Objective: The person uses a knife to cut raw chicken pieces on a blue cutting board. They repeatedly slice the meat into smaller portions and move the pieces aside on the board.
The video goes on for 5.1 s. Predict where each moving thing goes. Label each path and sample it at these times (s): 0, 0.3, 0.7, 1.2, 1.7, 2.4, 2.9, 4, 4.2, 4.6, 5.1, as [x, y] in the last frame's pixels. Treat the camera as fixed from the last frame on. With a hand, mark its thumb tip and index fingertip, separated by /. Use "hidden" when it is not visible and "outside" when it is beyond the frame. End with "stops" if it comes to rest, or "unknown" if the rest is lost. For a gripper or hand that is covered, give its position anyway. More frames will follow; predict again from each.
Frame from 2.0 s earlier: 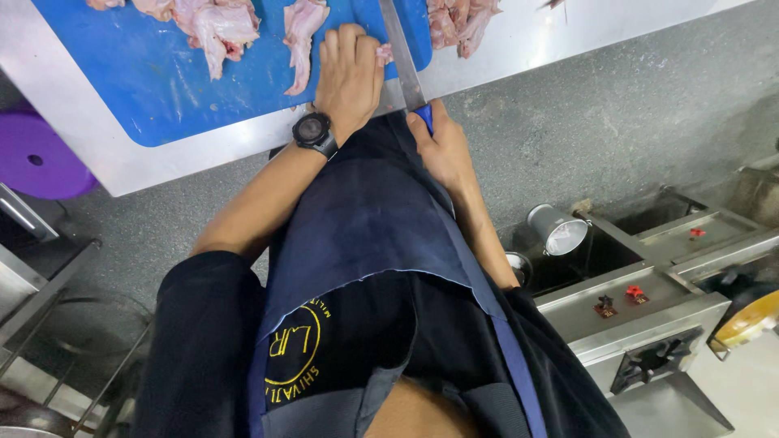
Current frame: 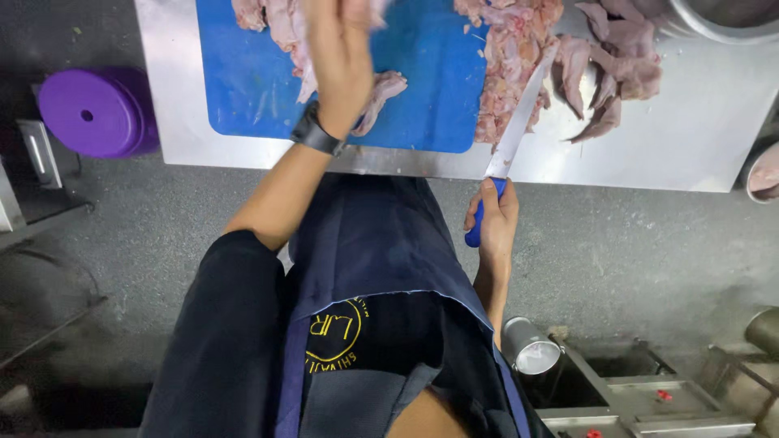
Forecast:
blue-handled knife: [511, 140] [468, 118] [475, 117] [458, 112] [464, 123] [447, 125] [441, 145] [456, 116] [463, 123] [479, 118] [480, 122]
raw chicken wing with pointed tip: [380, 97] [380, 97] [413, 73] [442, 86] [443, 119] [439, 109] [436, 113] [256, 53] stops
plump raw chicken wing piece: hidden hidden hidden hidden hidden hidden hidden [347, 46] [347, 48] [392, 70] [427, 100]
right hand: [488, 178]/[482, 182] [456, 158]/[454, 166] [460, 157]/[457, 159] [456, 161]/[460, 170] [461, 170]/[463, 176] [444, 168]/[443, 174] [437, 164]/[450, 155] [449, 154]/[449, 163] [452, 157]/[453, 168] [462, 159]/[462, 170] [464, 158]/[464, 167]

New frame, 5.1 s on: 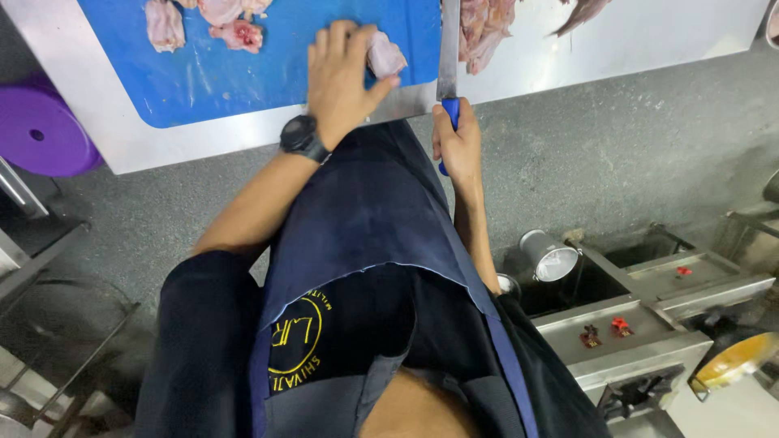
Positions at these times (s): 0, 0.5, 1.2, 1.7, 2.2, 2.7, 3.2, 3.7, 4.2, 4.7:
blue-handled knife: [449, 67] [449, 70] [447, 69] [441, 84] [438, 78] [460, 77] [542, 118] [547, 115] [490, 76] [393, 92]
plump raw chicken wing piece: [385, 55] [368, 73] [381, 84] [369, 79] [373, 67] [421, 57] [473, 3] [412, 29] [354, 54] [370, 43]
left hand: [384, 85]/[370, 39] [385, 81]/[367, 59] [376, 98]/[385, 43] [359, 97]/[371, 72] [367, 64]/[369, 57] [397, 76]/[415, 49] outside unknown
right hand: [439, 112]/[441, 122] [438, 108]/[440, 118] [435, 105]/[437, 115] [432, 117]/[436, 126] [430, 114]/[433, 124] [446, 116]/[448, 125] [511, 142]/[506, 149] [513, 146]/[509, 152] [472, 115]/[471, 124] [407, 139]/[412, 147]

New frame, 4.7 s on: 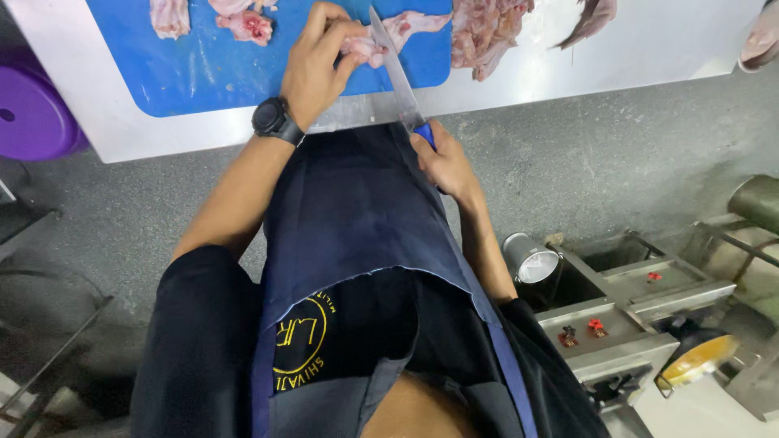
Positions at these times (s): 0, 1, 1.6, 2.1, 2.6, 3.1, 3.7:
blue-handled knife: [402, 88] [393, 90] [452, 55] [431, 71] [419, 76] [400, 65] [461, 66]
plump raw chicken wing piece: [383, 36] [388, 56] [360, 66] [371, 20] [382, 68] [385, 67] [381, 51]
left hand: [362, 59]/[362, 35] [378, 79]/[376, 72] [373, 76]/[358, 61] [388, 116]/[387, 89] [398, 85]/[386, 61] [387, 79]/[384, 67] [384, 68]/[381, 59]
right hand: [413, 137]/[417, 145] [389, 118]/[404, 114] [441, 110]/[446, 118] [426, 123]/[428, 132] [420, 131]/[428, 133] [402, 112]/[419, 102] [456, 113]/[463, 113]

